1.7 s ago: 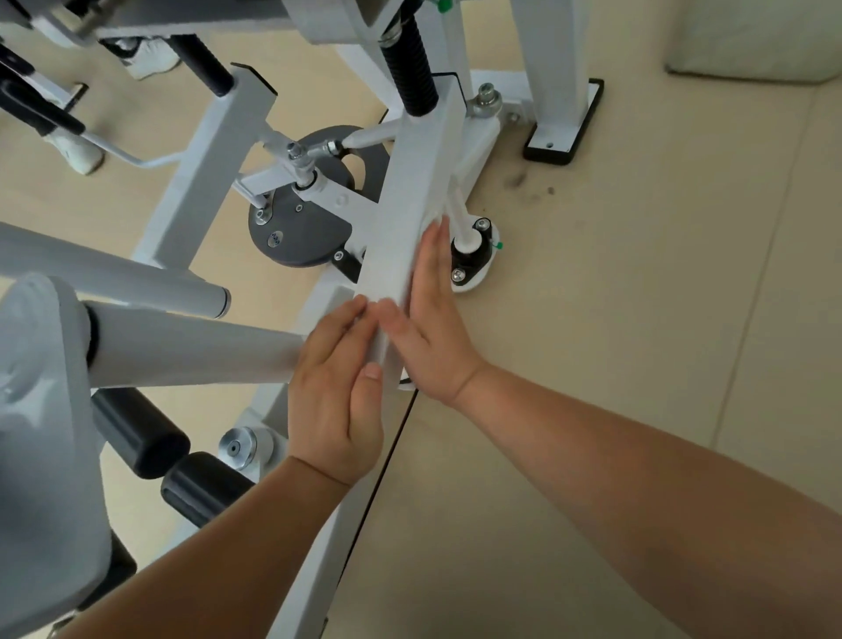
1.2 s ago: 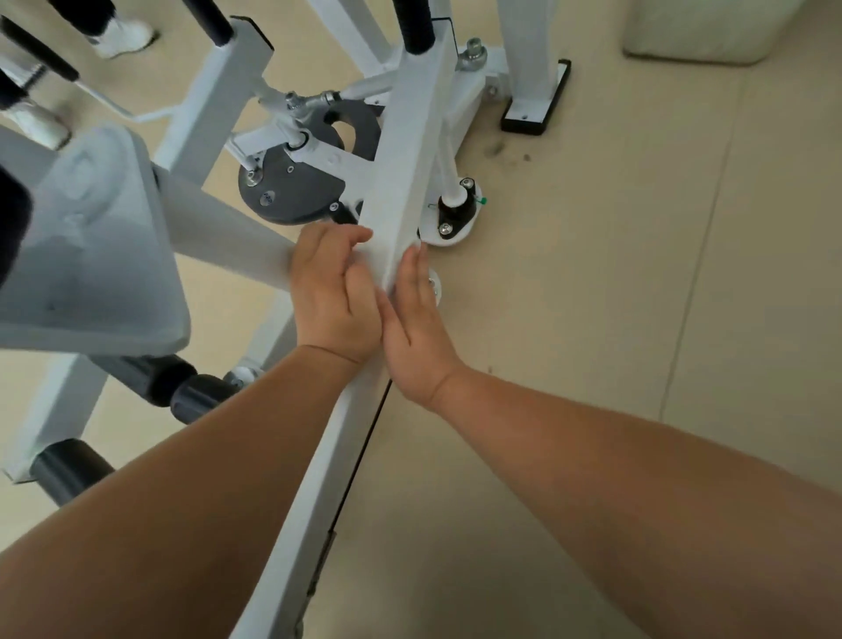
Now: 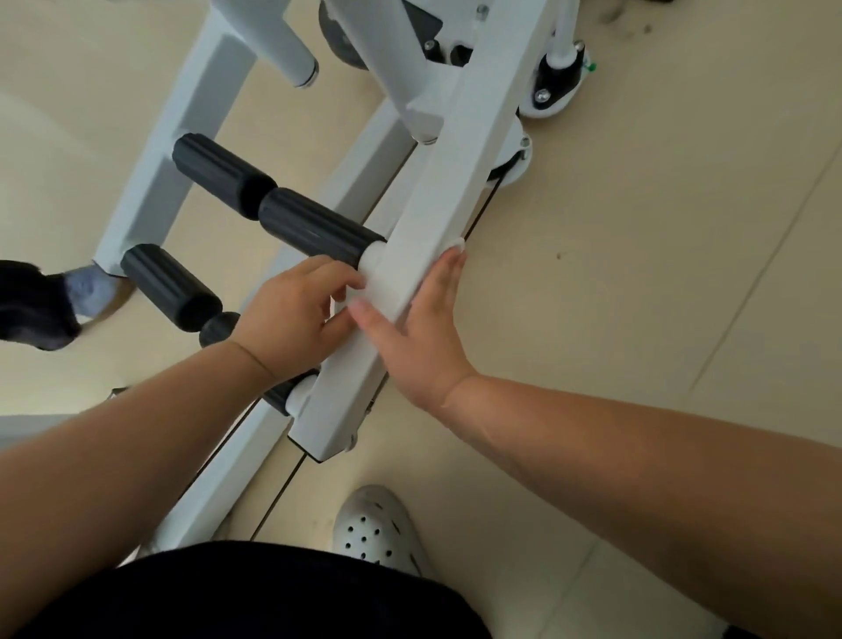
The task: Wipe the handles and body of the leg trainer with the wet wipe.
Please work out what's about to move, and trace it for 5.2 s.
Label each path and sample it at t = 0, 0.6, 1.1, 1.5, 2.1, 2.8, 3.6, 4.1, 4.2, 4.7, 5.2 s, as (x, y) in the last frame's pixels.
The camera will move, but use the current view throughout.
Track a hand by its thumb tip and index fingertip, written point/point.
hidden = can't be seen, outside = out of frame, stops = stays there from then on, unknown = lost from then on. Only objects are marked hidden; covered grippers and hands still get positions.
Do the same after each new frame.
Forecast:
white wet wipe: (455, 245) (401, 337) (360, 406) (331, 456) (449, 220) (533, 66) hidden hidden hidden outside outside
left hand: (362, 301)/(360, 290) (347, 332)/(341, 341) (347, 330)/(340, 339) (349, 331)/(342, 343) (349, 237)/(368, 241) (433, 185)/(448, 167) (469, 93)/(481, 73) (472, 104)/(485, 89) (495, 77)/(505, 68) unknown
right hand: (350, 304)/(453, 247) (367, 432)/(377, 343) (398, 427)/(332, 423) (400, 436)/(336, 441) (406, 310)/(453, 224) (463, 124)/(526, 84) outside (567, 14)/outside outside outside outside

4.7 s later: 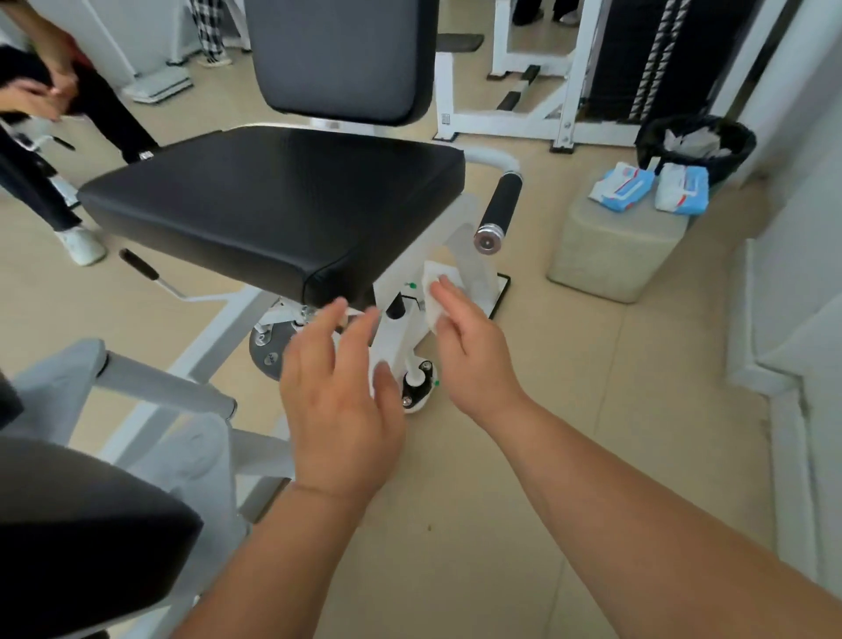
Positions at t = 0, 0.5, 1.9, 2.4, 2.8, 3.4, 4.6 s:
white wet wipe: (438, 287) (423, 237) (460, 199) (477, 211) (486, 217) (495, 255) (488, 239)
left hand: (374, 362)/(363, 312) (358, 251)/(350, 222) (403, 254)/(404, 218) (446, 269)/(473, 221) (468, 273)/(475, 221) (463, 280)/(480, 233) (468, 269)/(484, 231)
right hand: (443, 316)/(432, 283) (377, 276)/(421, 242) (427, 227)/(454, 211) (448, 241)/(476, 207) (461, 245)/(483, 223) (463, 290)/(498, 258) (463, 285)/(492, 242)

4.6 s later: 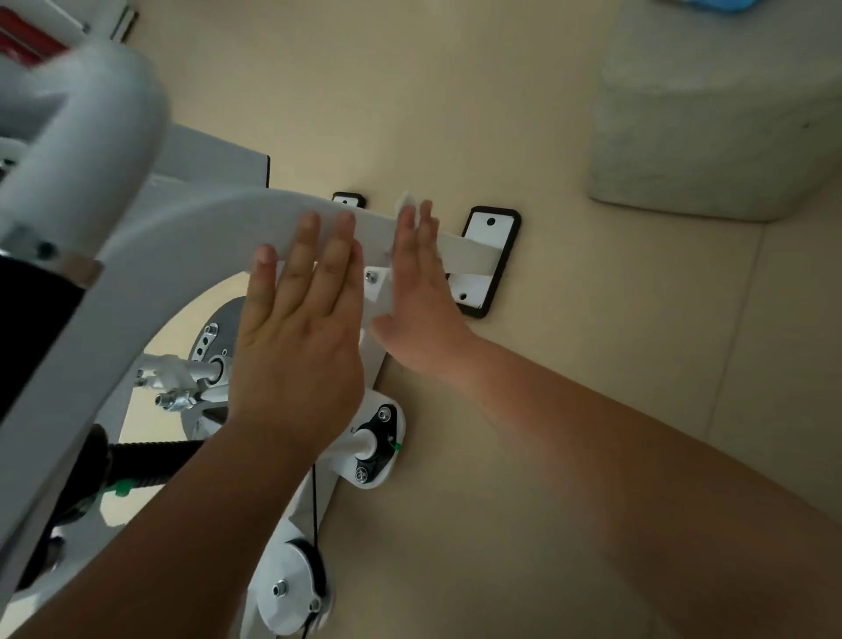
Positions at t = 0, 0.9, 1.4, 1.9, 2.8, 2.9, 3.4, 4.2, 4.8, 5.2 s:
white wet wipe: (404, 206) (232, 205) outside outside outside outside outside outside outside outside
left hand: (332, 324)/(339, 232) (129, 571)/(148, 462) unknown
right hand: (377, 313)/(413, 211) (205, 387)/(171, 248) outside outside/(66, 59) outside/(9, 108) outside outside/(48, 83) outside/(54, 53) unknown

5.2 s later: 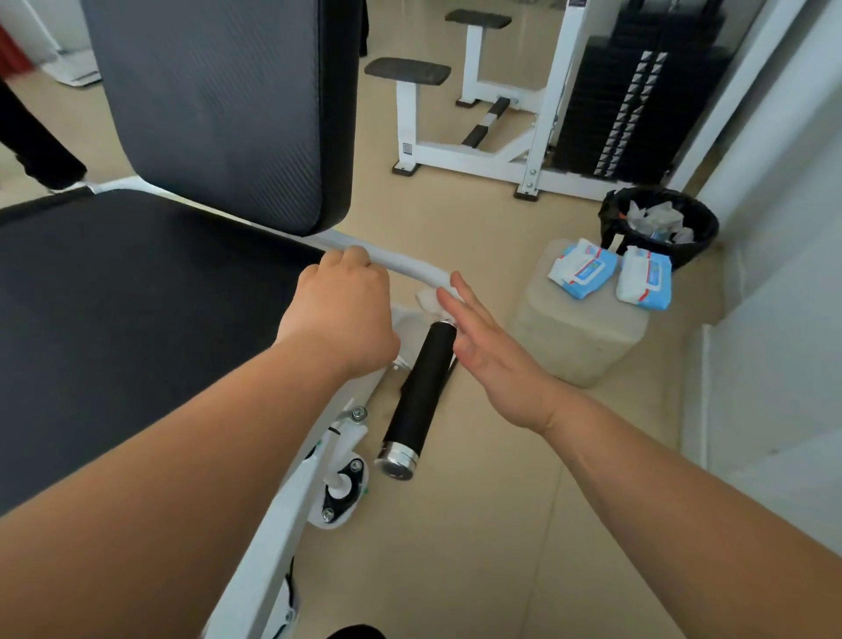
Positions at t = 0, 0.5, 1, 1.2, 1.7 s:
white wet wipe: (430, 302) (429, 262) (491, 249) (515, 207) outside
left hand: (385, 327)/(375, 298) (391, 330)/(373, 272) (388, 364)/(361, 286) (400, 335)/(366, 285) outside
right hand: (450, 334)/(438, 289) (435, 275)/(432, 263) (512, 254)/(496, 231) (532, 217)/(524, 184) outside

